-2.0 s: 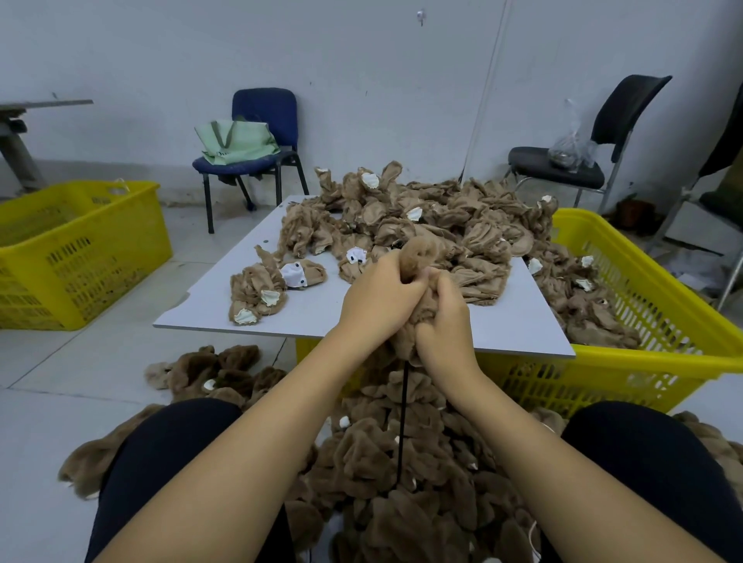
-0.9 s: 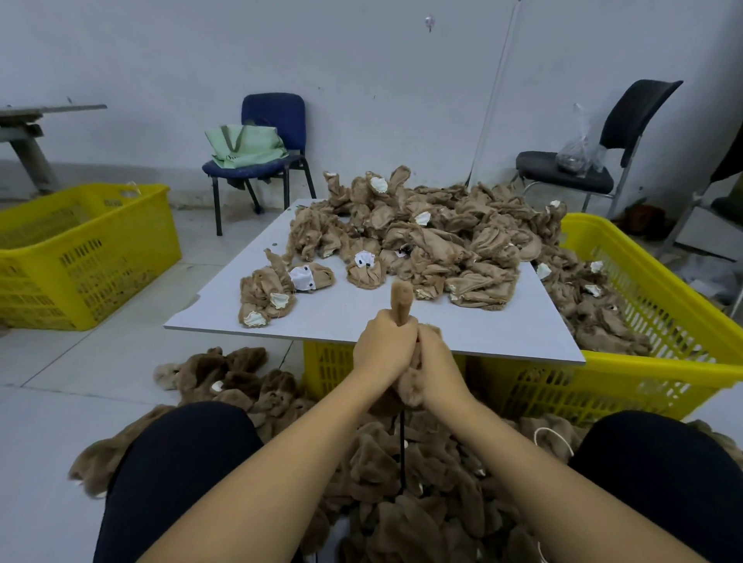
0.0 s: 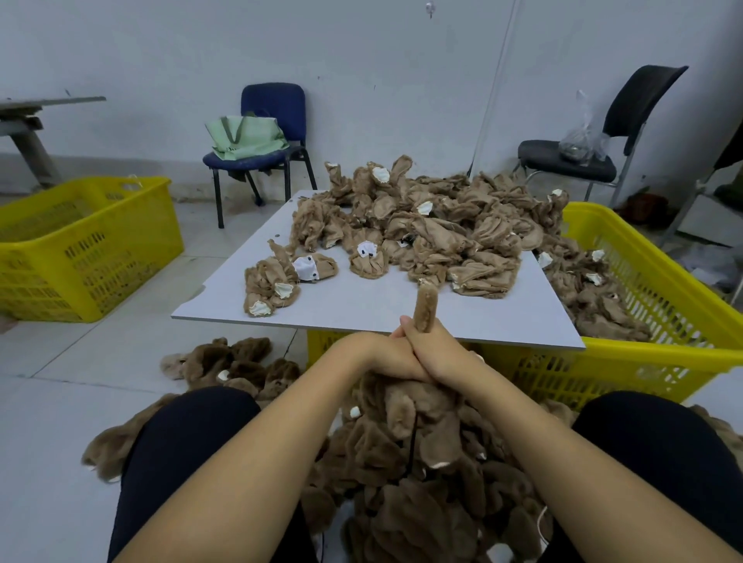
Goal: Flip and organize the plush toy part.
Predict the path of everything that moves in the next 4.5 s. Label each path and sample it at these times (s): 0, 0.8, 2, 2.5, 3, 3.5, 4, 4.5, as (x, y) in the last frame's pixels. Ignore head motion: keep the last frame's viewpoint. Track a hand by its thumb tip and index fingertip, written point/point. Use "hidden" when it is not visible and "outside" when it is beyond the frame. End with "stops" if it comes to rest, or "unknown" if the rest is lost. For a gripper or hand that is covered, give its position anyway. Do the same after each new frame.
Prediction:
brown plush toy skin, fur side out: (423, 392) (428, 288) (376, 436) hidden hidden hidden hidden hidden
brown plush toy skin with white patches: (428, 265) (428, 265) (428, 265) (428, 265) (428, 259) (428, 252) (433, 264) (419, 243)
left hand: (434, 376)/(431, 350) (414, 257)/(422, 260) (419, 309)/(418, 330) (419, 309)/(425, 296) (413, 298)/(416, 262) (412, 259)/(422, 254) (395, 248)/(392, 239) (386, 298)/(381, 292)
right hand: (402, 314)/(390, 340) (438, 278)/(443, 265) (434, 279)/(422, 288) (430, 299)/(422, 290) (425, 298)/(421, 273) (424, 276)/(414, 252) (437, 266)/(436, 255) (432, 257)/(425, 256)

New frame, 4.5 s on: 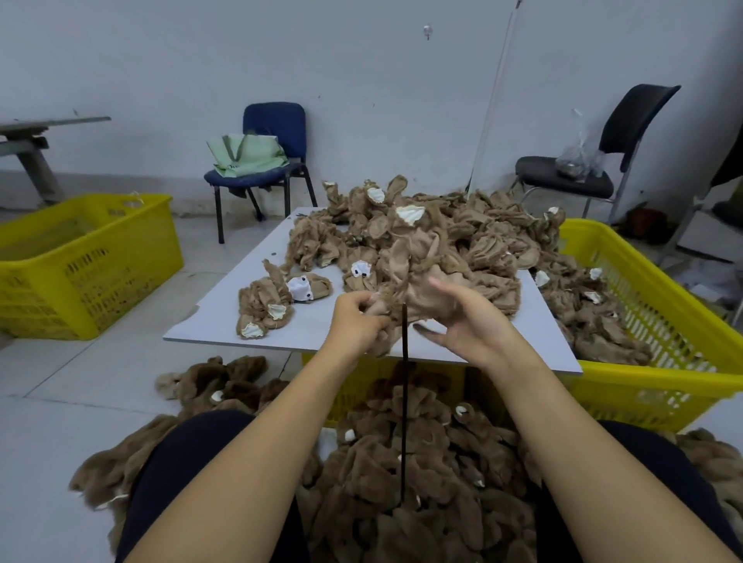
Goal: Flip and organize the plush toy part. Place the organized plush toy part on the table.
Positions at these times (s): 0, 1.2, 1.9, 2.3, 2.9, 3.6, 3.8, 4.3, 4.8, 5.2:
brown plush toy skin with white patches: (406, 273) (407, 290) (407, 264) (409, 238) (403, 257) (388, 261) (389, 269) (406, 284) (418, 298) (410, 298)
left hand: (377, 323)/(371, 319) (409, 307)/(397, 276) (414, 290)/(397, 243) (419, 289)/(397, 236) (405, 329)/(421, 287) (413, 286)/(414, 292) (419, 302)/(418, 305) (397, 322)/(398, 326) (429, 295)/(406, 285) (423, 297)/(402, 288)
right hand: (422, 283)/(416, 282) (424, 281)/(407, 284) (412, 274)/(410, 251) (412, 271)/(419, 235) (387, 287)/(413, 268) (385, 318)/(398, 284) (393, 281)/(389, 297) (398, 296)/(398, 306) (395, 311)/(386, 308) (406, 299)/(430, 256)

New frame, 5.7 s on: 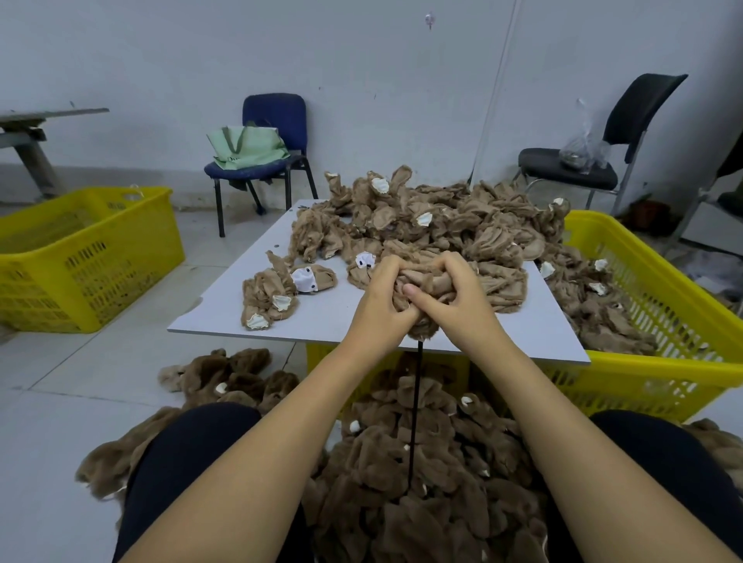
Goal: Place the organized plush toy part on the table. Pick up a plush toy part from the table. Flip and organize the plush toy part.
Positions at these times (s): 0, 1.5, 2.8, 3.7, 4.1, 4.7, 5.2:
brown plush toy skin with white patches: (423, 293) (422, 297) (421, 303) (419, 302) (419, 312) stops
left hand: (421, 296)/(420, 282) (420, 281)/(421, 280) (412, 289)/(404, 296) (413, 301)/(400, 295) (405, 285)/(402, 298) (415, 284)/(409, 298) (401, 292)/(406, 300)
right hand: (405, 284)/(428, 286) (408, 295)/(429, 257) (428, 277)/(442, 298) (424, 281)/(439, 287) (418, 276)/(432, 292) (430, 269)/(431, 279) (425, 295)/(429, 291)

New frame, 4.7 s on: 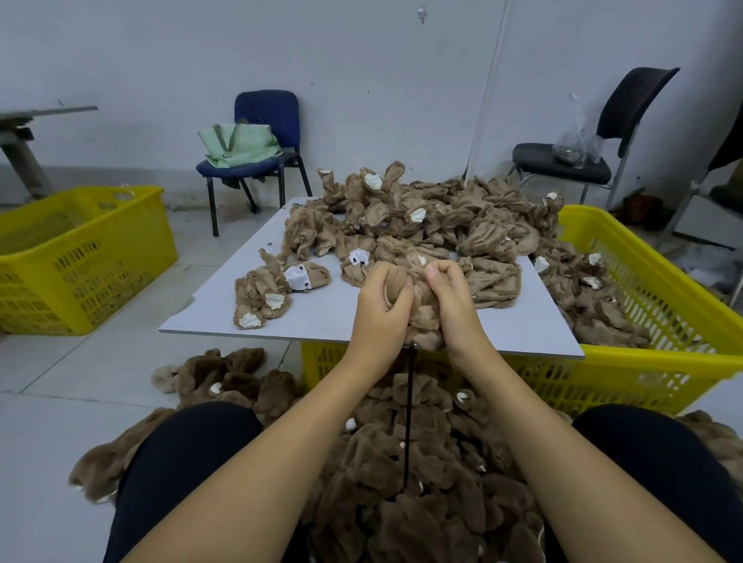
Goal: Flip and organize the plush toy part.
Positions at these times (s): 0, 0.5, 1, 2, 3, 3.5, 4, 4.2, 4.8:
left hand: (406, 280)/(400, 294) (393, 288)/(398, 296) (391, 271)/(382, 254) (403, 271)/(413, 267) (419, 277)/(414, 294) (404, 280)/(405, 299) (413, 308)/(416, 297) (410, 307)/(415, 303) (432, 298)/(422, 293)
right hand: (421, 265)/(423, 275) (417, 291)/(421, 287) (401, 267)/(424, 278) (410, 274)/(416, 274) (429, 265)/(443, 293) (427, 268)/(420, 294) (425, 266)/(434, 277) (438, 287)/(439, 285) (430, 277)/(440, 276)

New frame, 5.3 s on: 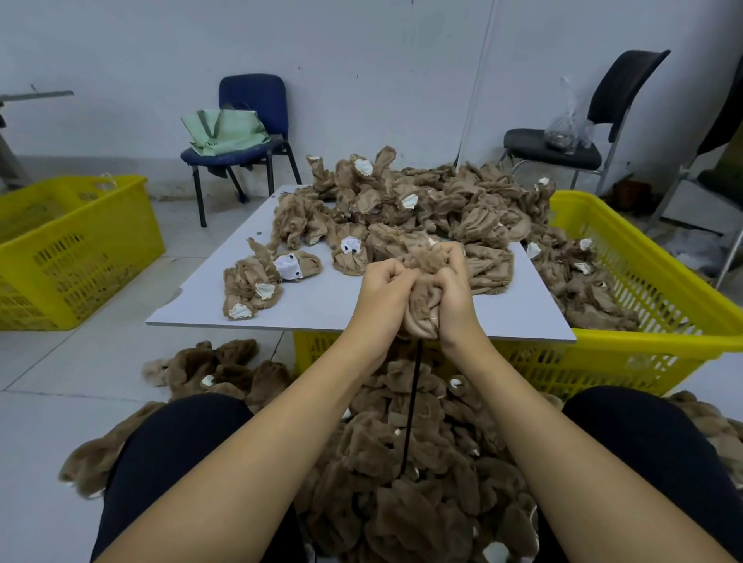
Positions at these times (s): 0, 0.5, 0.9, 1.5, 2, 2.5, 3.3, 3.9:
brown plush toy skin with white patches: (424, 295) (423, 297) (421, 293) (415, 298) (408, 299) (409, 312) (405, 308) (398, 303)
left hand: (415, 273)/(405, 291) (422, 290)/(407, 283) (427, 281)/(404, 277) (416, 260)/(404, 244) (387, 270)/(400, 257) (411, 273)/(399, 291) (401, 284)/(388, 287) (398, 273)/(392, 285)
right hand: (427, 281)/(426, 263) (431, 284)/(425, 261) (433, 285)/(417, 265) (420, 283)/(436, 277) (419, 268)/(405, 265) (414, 283)/(413, 285) (405, 297)/(404, 277) (418, 300)/(412, 289)

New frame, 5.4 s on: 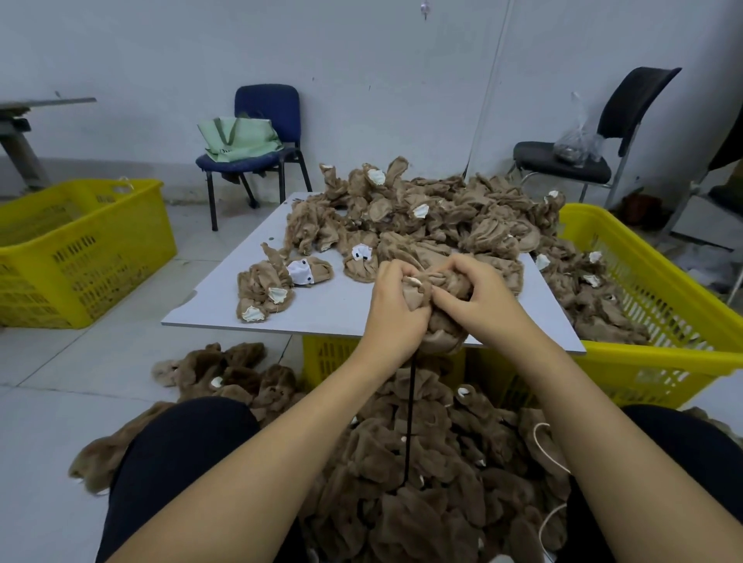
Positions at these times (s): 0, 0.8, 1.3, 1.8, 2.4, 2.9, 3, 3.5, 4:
brown plush toy skin with white patches: (434, 309) (426, 309) (424, 309) (414, 307) (426, 298) (432, 308) (435, 311) (428, 313) (427, 301)
left hand: (423, 296)/(419, 282) (414, 275)/(418, 281) (410, 282)/(402, 276) (410, 309)/(410, 285) (421, 294)/(425, 275) (433, 321)/(416, 274) (435, 321)/(427, 281) (420, 281)/(418, 304) (421, 273)/(422, 259)
right hand: (431, 291)/(427, 283) (424, 284)/(426, 283) (415, 284)/(421, 278) (414, 306)/(410, 281) (432, 297)/(417, 266) (437, 319)/(423, 284) (441, 317)/(434, 286) (430, 316)/(436, 295) (427, 303)/(430, 263)

